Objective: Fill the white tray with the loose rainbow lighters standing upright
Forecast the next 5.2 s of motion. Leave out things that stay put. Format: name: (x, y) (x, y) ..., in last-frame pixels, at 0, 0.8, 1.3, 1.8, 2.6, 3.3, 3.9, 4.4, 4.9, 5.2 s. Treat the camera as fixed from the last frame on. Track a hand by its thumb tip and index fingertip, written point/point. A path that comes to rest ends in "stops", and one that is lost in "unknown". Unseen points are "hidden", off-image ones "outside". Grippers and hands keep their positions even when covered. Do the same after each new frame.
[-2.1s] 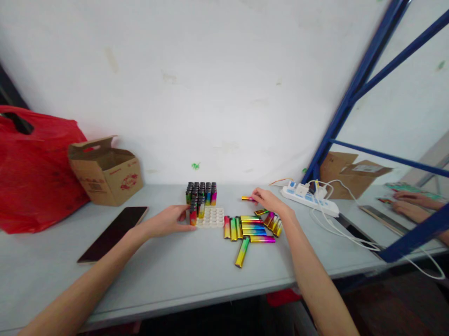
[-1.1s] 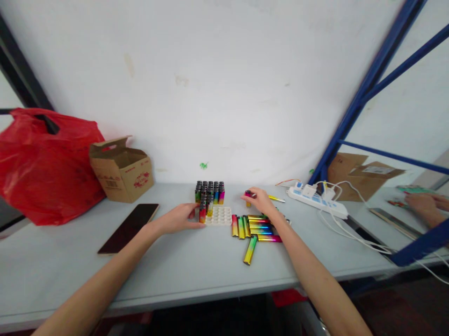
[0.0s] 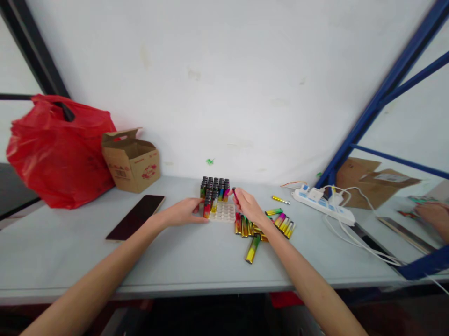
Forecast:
magenta and gold lighter: (236, 200) (216, 208) (214, 207) (214, 207) (214, 207) (214, 207) (214, 207) hidden hidden hidden
silver and gold lighter: (280, 200) (280, 200) (280, 200) (275, 196) (245, 192) (240, 196) (220, 207) (214, 209) (209, 211) (209, 211)

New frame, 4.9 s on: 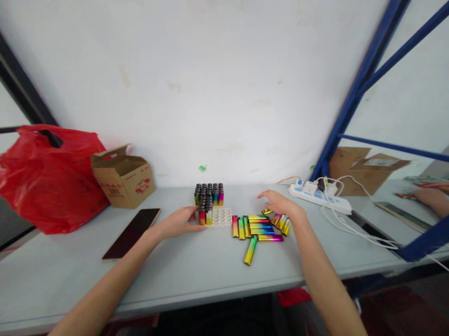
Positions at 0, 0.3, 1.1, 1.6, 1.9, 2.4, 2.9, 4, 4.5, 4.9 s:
green and gold lighter: (268, 211) (261, 206) (246, 193) (244, 194) (245, 196) (226, 205) (216, 208) stops
green and gold lighter: hidden hidden hidden hidden hidden hidden hidden (257, 214) (244, 197) (241, 193)
right hand: (267, 205)/(257, 200) (261, 210)/(259, 206) (243, 191)/(243, 193) (236, 191)/(241, 203) (237, 194)/(244, 205) (222, 201)/(227, 210) (214, 208)/(218, 210) (257, 220)/(256, 217) (238, 196)/(241, 198) (235, 192)/(235, 198)

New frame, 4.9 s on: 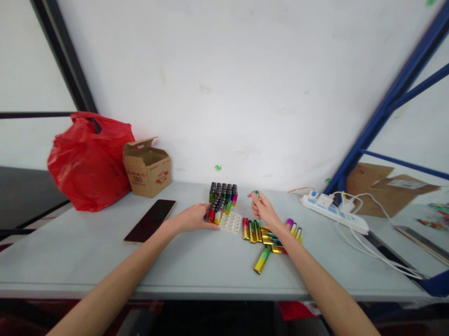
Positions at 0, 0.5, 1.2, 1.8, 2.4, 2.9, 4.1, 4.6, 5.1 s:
green and gold lighter: (256, 197) hidden hidden (230, 210) (227, 210) (227, 210) (227, 210) (227, 210) hidden
red and gold lighter: (246, 229) (246, 229) (246, 229) (246, 229) (246, 229) (250, 202) (243, 214) (239, 211) (231, 211)

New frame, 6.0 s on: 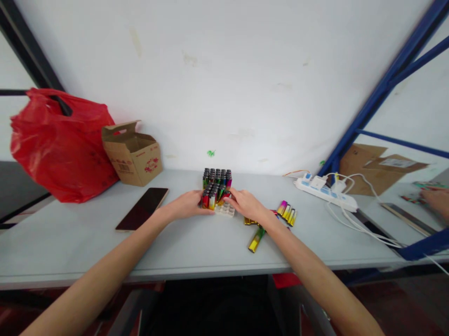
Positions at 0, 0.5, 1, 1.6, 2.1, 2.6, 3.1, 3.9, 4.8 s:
purple and gold lighter: (281, 208) (281, 207) (280, 207) (264, 179) (243, 184) (244, 193) (233, 193) (221, 201) (220, 199)
right hand: (223, 199)/(225, 197) (255, 189)/(254, 193) (278, 215)/(274, 204) (264, 180)/(263, 173) (240, 183)/(241, 179) (240, 183)/(246, 198) (231, 189)/(229, 193) (220, 200)/(222, 199) (286, 198)/(286, 194)

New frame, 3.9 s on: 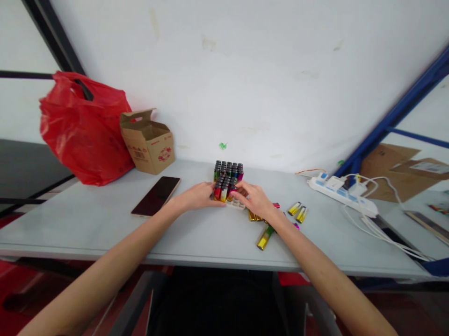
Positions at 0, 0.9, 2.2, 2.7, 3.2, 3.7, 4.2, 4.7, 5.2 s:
silver and gold lighter: (294, 208) (294, 208) (250, 189) (238, 198) (230, 194) (227, 197) stops
green and gold lighter: (258, 210) (258, 210) (258, 210) (258, 210) (258, 210) (258, 210) (255, 196) (259, 183) (257, 189)
right hand: (232, 193)/(233, 192) (299, 196)/(299, 192) (245, 187)/(253, 197) (236, 192)/(243, 200) (229, 199)/(236, 200) (258, 191)/(258, 190) (254, 197)/(250, 192) (251, 180)/(254, 192) (248, 184)/(255, 195)

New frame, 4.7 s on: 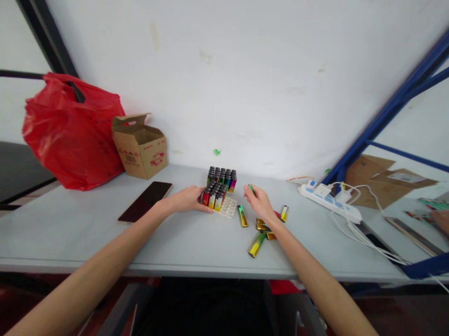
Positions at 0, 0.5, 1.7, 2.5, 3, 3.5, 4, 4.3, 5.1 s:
green and gold lighter: (251, 190) (249, 196) (232, 195) stops
green and gold lighter: (242, 216) (242, 216) (242, 216) (250, 192) (254, 192) (248, 191) (235, 198) (232, 201) (230, 201)
right hand: (244, 187)/(247, 198) (241, 191)/(247, 202) (234, 209)/(236, 196) (248, 189)/(246, 184) (245, 187)/(252, 199) (243, 188)/(245, 197) (236, 195)/(242, 203) (232, 199)/(236, 204) (279, 186)/(279, 187)

